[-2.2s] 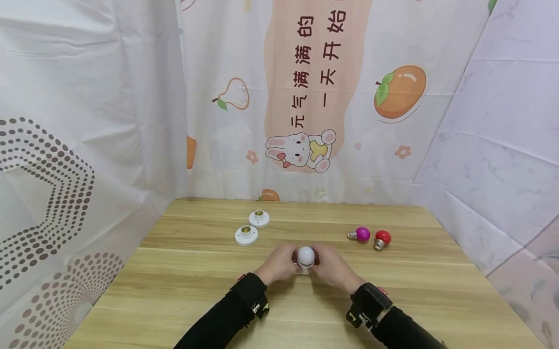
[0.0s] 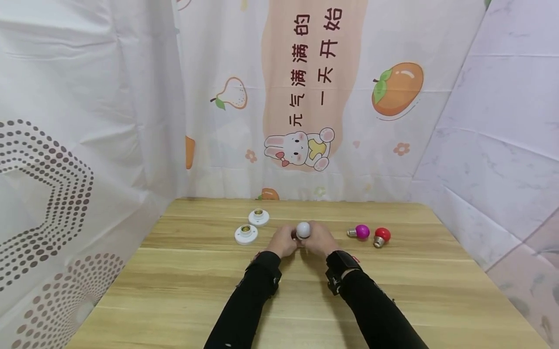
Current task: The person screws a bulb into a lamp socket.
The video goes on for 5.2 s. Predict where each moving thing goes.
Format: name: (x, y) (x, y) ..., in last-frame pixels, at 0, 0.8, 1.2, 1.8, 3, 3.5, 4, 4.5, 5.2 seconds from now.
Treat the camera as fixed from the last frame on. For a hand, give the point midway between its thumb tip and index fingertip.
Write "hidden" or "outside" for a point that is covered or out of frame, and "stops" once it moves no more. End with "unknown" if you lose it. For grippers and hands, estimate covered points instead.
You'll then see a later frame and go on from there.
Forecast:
round white lamp socket: (246, 233) (246, 233) (247, 232) (248, 232) (256, 225) (281, 232) (294, 244) (294, 239) (294, 235)
left hand: (304, 244) (291, 234) (271, 220) (253, 236) (262, 230) (287, 236) (300, 248) (300, 240) (298, 232)

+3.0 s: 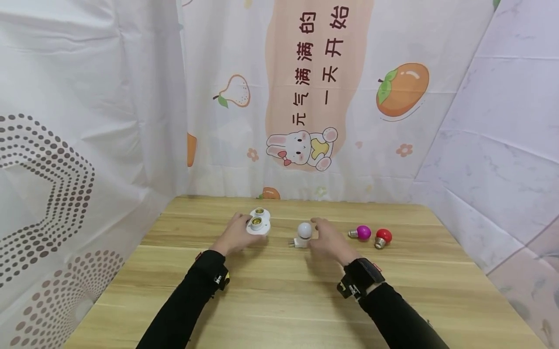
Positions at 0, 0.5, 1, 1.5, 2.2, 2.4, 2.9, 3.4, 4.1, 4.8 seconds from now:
round white lamp socket: (258, 225) (283, 232) (297, 244) (297, 239) (297, 236) (297, 236) (298, 241) (298, 244) stops
left hand: (263, 229) (289, 236) (302, 248) (303, 240) (301, 233) (300, 232) (302, 236) (304, 240) stops
right hand: (315, 233) (305, 234) (306, 247) (309, 245) (305, 249) (311, 250) (338, 250) (370, 229) (387, 238) (390, 242)

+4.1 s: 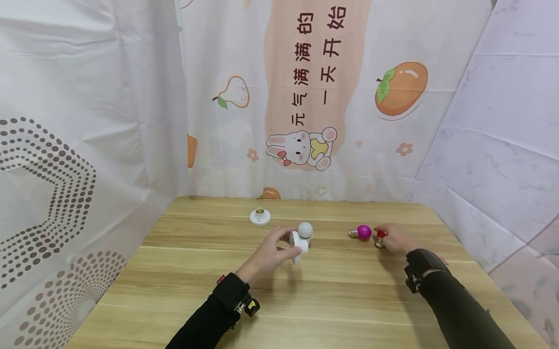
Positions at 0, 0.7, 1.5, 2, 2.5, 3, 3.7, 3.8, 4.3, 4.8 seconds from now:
red bulb: (381, 238) (384, 239) (367, 239) (346, 240) (332, 240) (322, 238) (318, 240) stops
right hand: (387, 237) (390, 242) (369, 246) (347, 243) (332, 243) (325, 238) (319, 241) stops

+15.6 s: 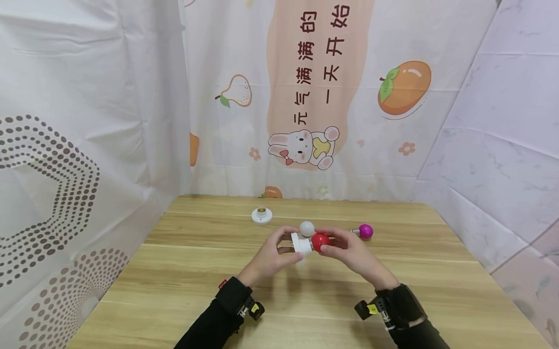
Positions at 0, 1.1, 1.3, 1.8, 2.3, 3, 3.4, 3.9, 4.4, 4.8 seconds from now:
left hand: (306, 245) (304, 232) (304, 232) (306, 233) (307, 234) (304, 232) stops
right hand: (323, 242) (324, 234) (323, 234) (325, 230) (325, 232) (325, 228) (323, 236) stops

